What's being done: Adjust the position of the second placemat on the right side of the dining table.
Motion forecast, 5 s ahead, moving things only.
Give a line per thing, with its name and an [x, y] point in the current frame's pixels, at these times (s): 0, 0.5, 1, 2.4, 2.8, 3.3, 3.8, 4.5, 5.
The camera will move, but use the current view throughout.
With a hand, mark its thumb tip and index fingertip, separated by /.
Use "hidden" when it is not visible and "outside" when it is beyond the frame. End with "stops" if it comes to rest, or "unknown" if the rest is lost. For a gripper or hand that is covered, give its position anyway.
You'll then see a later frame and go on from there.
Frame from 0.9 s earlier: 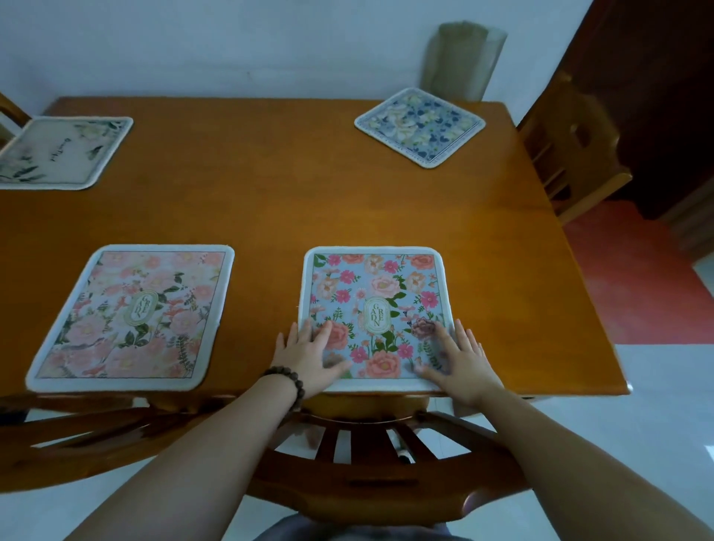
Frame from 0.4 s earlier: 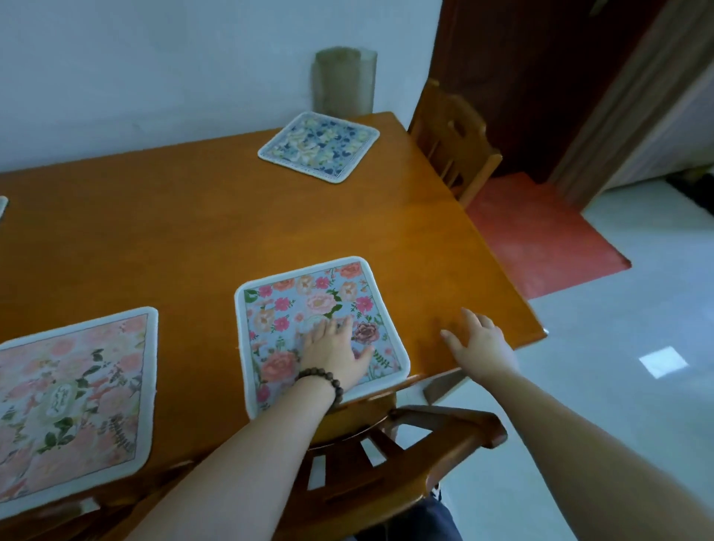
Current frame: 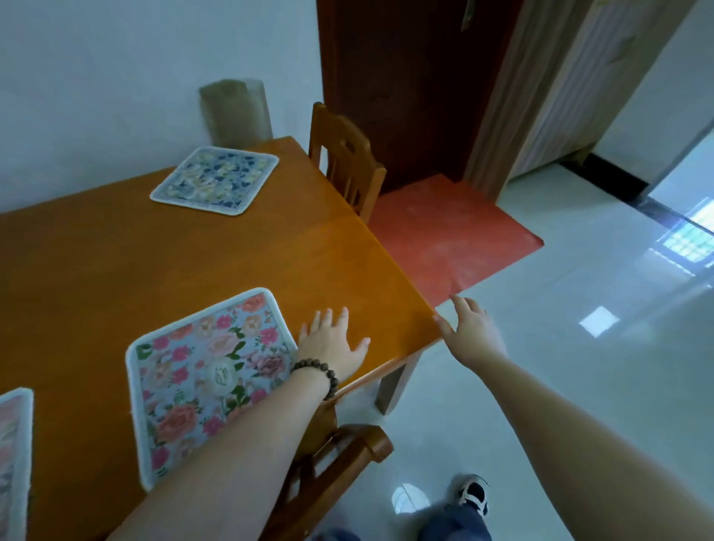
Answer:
blue placemat with white flowers and lettered border: [215, 180] [215, 180] [215, 180] [215, 180] [226, 178] [227, 185] [243, 203] [251, 198] [246, 209]
left hand: [368, 334]/[344, 303] [481, 254]/[450, 231] [464, 193]/[431, 177] [266, 161]/[243, 172] [228, 181]/[200, 196] [229, 181]/[202, 202] [260, 198]/[240, 220] [243, 200]/[209, 222] [240, 211]/[208, 232]
right hand: [435, 311]/[453, 291] [534, 245]/[537, 227] [519, 179]/[517, 162] [268, 139]/[248, 138] [223, 162]/[200, 158] [208, 165]/[191, 158] [227, 185]/[199, 191] [291, 183]/[253, 181] [285, 185]/[259, 188]

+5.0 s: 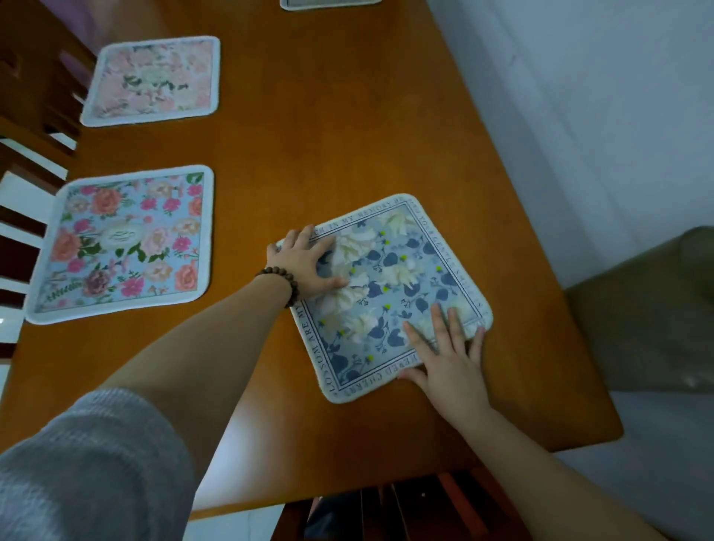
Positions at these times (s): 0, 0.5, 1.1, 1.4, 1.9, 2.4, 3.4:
blue placemat with white flowers and lettered border: [378, 293] [371, 297] [378, 313] [379, 311] [392, 336] [404, 361] [404, 366]
left hand: [349, 278]/[333, 236] [329, 399]/[318, 349] [340, 294]/[314, 245] [338, 315]/[311, 264] [332, 413]/[300, 354] [347, 413]/[316, 367] [356, 330]/[332, 286]
right hand: [396, 367]/[407, 319] [450, 307]/[420, 266] [369, 385]/[407, 329] [391, 360]/[409, 314] [422, 324]/[429, 281] [448, 371]/[468, 321] [423, 302]/[440, 261]

